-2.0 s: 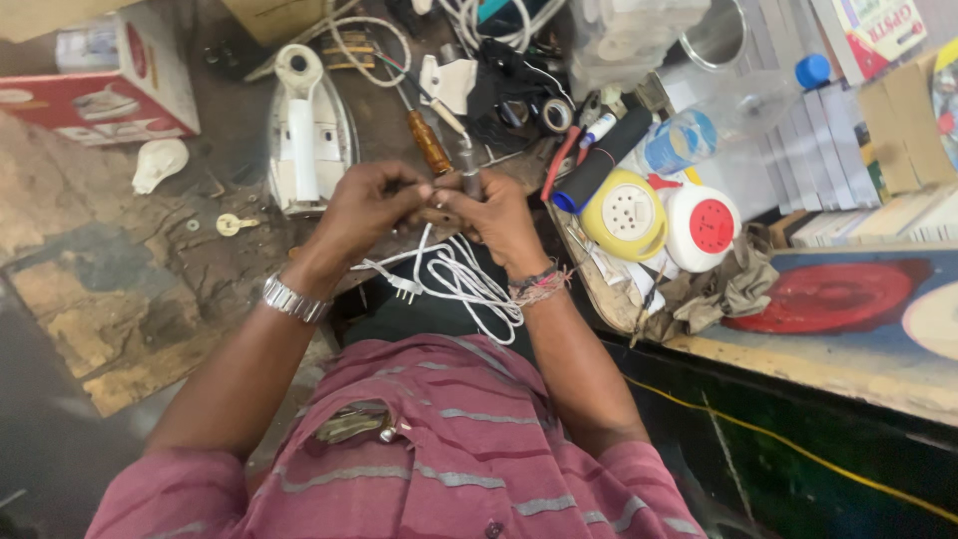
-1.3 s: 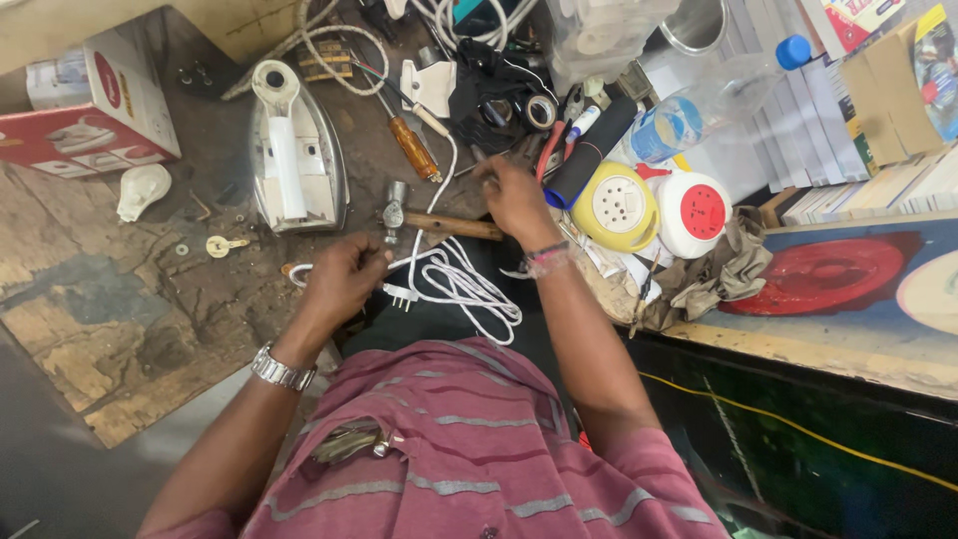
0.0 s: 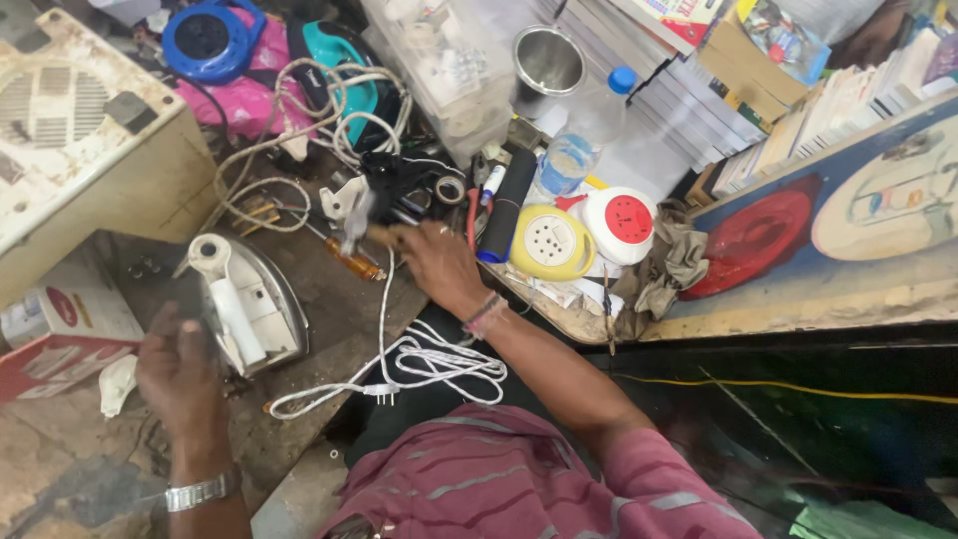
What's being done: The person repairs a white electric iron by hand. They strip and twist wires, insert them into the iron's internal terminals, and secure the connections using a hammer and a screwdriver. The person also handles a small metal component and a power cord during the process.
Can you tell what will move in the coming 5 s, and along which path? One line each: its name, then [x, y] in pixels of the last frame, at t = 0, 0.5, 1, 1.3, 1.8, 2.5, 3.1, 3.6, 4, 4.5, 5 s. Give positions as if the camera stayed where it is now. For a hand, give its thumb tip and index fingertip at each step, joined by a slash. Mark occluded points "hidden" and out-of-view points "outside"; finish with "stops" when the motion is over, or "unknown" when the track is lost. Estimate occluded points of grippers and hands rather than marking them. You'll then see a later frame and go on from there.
white electric iron: [244, 304] [248, 299] [269, 293] [289, 286] [278, 289] stops
wooden-handled hammer: [383, 235] [428, 213] [434, 219] stops
white power cord with plug: [424, 367] [424, 367] [424, 367] [424, 367] [366, 383] [389, 373] [367, 393] stops
small metal screw: hidden hidden hidden hidden hidden hidden [333, 322] [327, 333] [339, 348] [353, 341] hidden
left hand: [190, 325]/[186, 312] [205, 295]/[207, 302] [236, 301]/[243, 305] [261, 306]/[271, 306] [187, 414]/[182, 412] [274, 383]/[278, 384] [316, 316]/[319, 315] [310, 322]/[312, 320] [331, 337]/[333, 333] [353, 344]/[359, 328] [274, 322]/[271, 320]
right hand: [407, 260]/[397, 231] [446, 216]/[434, 206] [337, 302]/[333, 277] [358, 281]/[348, 258] [352, 374]/[333, 364] [348, 372]/[334, 352] [344, 327]/[337, 313] [344, 339]/[335, 327] [351, 355]/[346, 344] [357, 348]/[350, 338] [353, 371]/[337, 322]

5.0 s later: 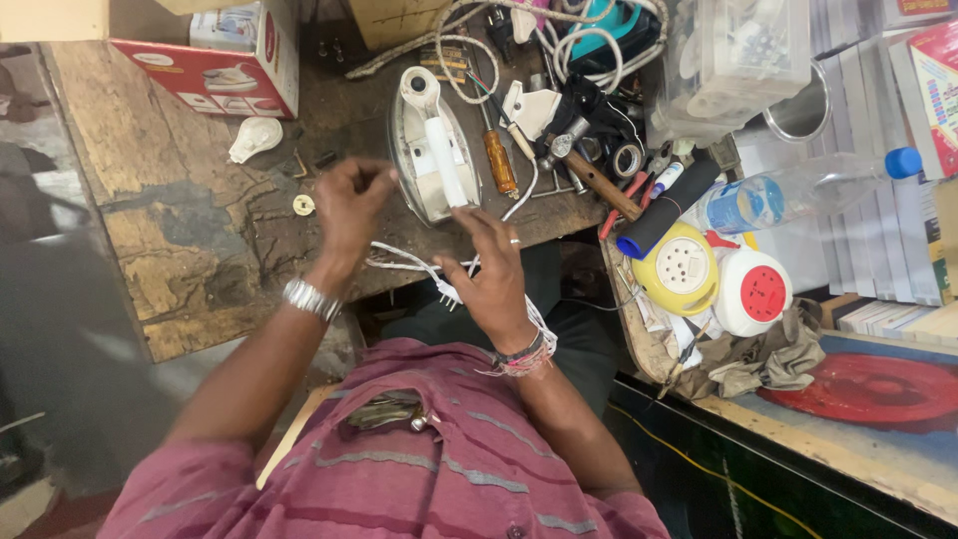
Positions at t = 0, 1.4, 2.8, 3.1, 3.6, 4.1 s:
white power cord with plug: [457, 280] [487, 288] stops
left hand: [392, 174]/[390, 171] [414, 159]/[410, 151] [403, 154]/[408, 152] [406, 158]/[411, 151] [409, 150]/[408, 142] [417, 147]/[406, 141]
right hand: [439, 260]/[457, 209] [423, 290]/[431, 242] [422, 290]/[426, 253] stops

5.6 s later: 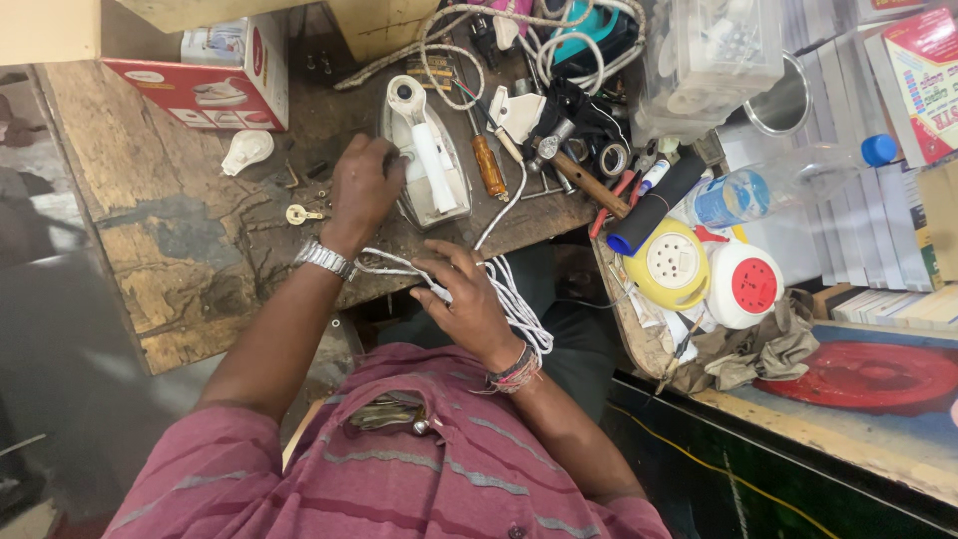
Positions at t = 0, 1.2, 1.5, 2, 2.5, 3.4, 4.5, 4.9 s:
left hand: [403, 159]/[393, 154] [351, 174]/[344, 168] [336, 202]/[331, 199] [432, 216]/[437, 209] [410, 160]/[406, 151] stops
right hand: [415, 297]/[417, 262] [423, 296]/[423, 260] [411, 300]/[412, 266] [454, 224]/[455, 205] [447, 132]/[443, 132] [431, 140]/[431, 138] [437, 146]/[435, 138] [437, 156]/[437, 143]

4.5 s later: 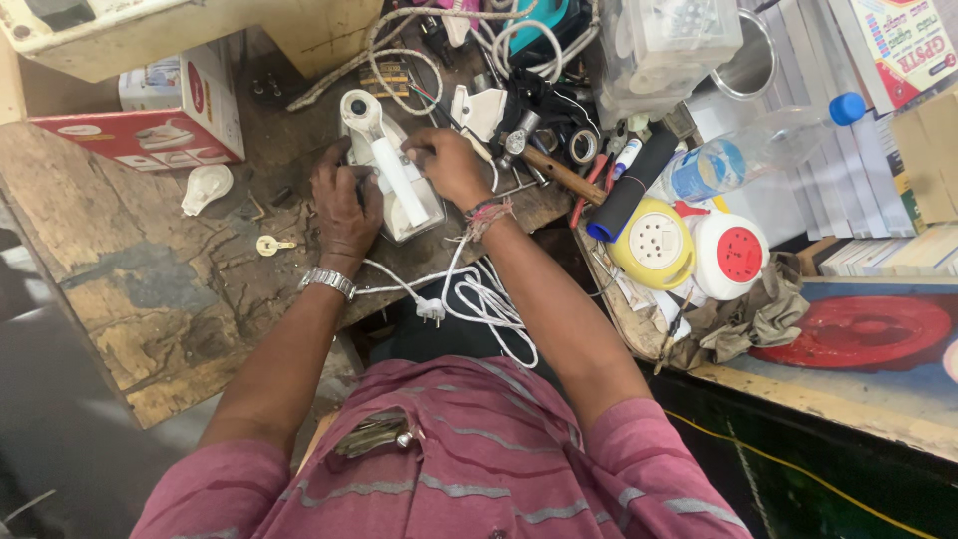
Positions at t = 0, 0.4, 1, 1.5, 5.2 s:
right hand: [404, 152]/[402, 143] [406, 162]/[404, 149] [411, 160]/[414, 153] [404, 162]/[408, 150] [790, 322]/[920, 301]

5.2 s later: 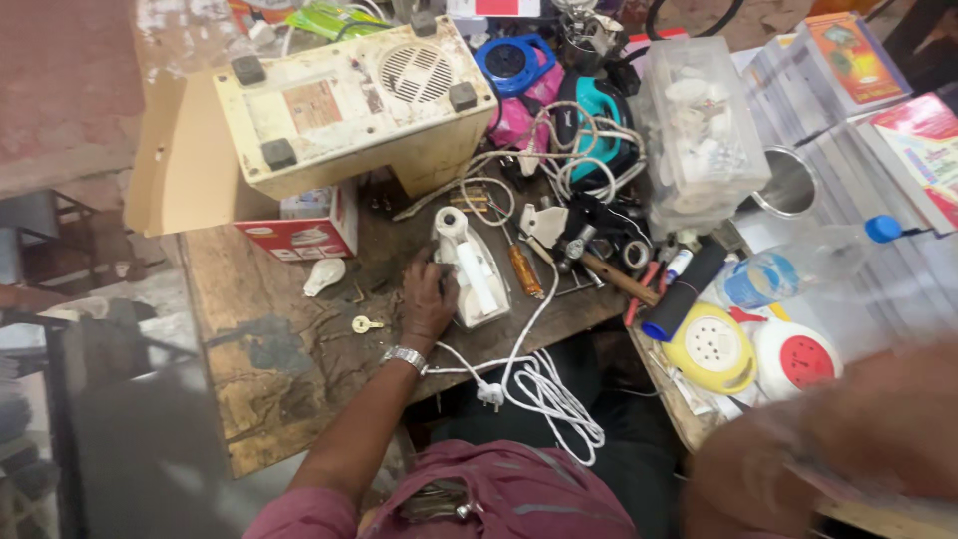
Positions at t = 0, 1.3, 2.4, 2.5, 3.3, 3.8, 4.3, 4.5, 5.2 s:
left hand: [455, 269]/[448, 260] [457, 268]/[447, 259] [452, 268]/[448, 260] [453, 266]/[448, 259] [447, 269]/[445, 258] [447, 269]/[438, 269] [446, 276]/[436, 274] [445, 272]/[435, 272] [432, 294]/[422, 299]
right hand: [820, 397]/[929, 378] [476, 259]/[484, 252] [473, 259]/[480, 250] [472, 257]/[480, 250] [465, 259]/[476, 251] [466, 258]/[476, 250] [466, 258]/[478, 251] [466, 260]/[478, 250] [520, 300]/[533, 280]

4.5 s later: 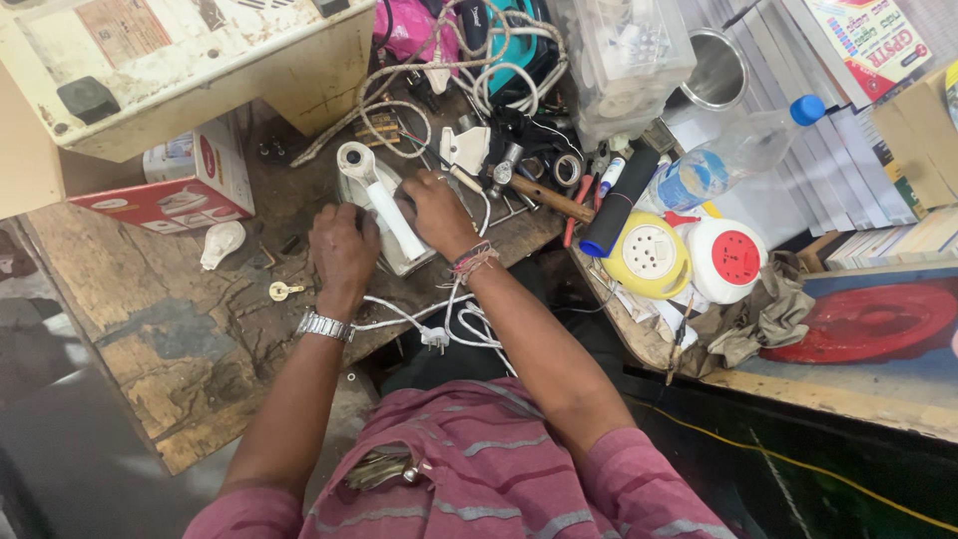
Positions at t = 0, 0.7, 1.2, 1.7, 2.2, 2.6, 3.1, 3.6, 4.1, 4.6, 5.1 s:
orange-handled screwdriver: hidden [450, 197] [465, 172] [446, 147] [408, 128] [403, 133] [398, 136] stops
left hand: [371, 216]/[359, 218] [361, 243]/[350, 249] [379, 206]/[370, 188] [421, 197]/[421, 164] [406, 188]/[406, 173] stops
right hand: [391, 200]/[402, 187] [458, 234]/[469, 210] [463, 166]/[473, 136] [436, 157]/[432, 103] [418, 144]/[375, 84] [403, 154]/[365, 99] [401, 155]/[361, 102] [387, 156]/[369, 94] [379, 157]/[359, 92] [383, 149]/[367, 78] [387, 157]/[356, 92]

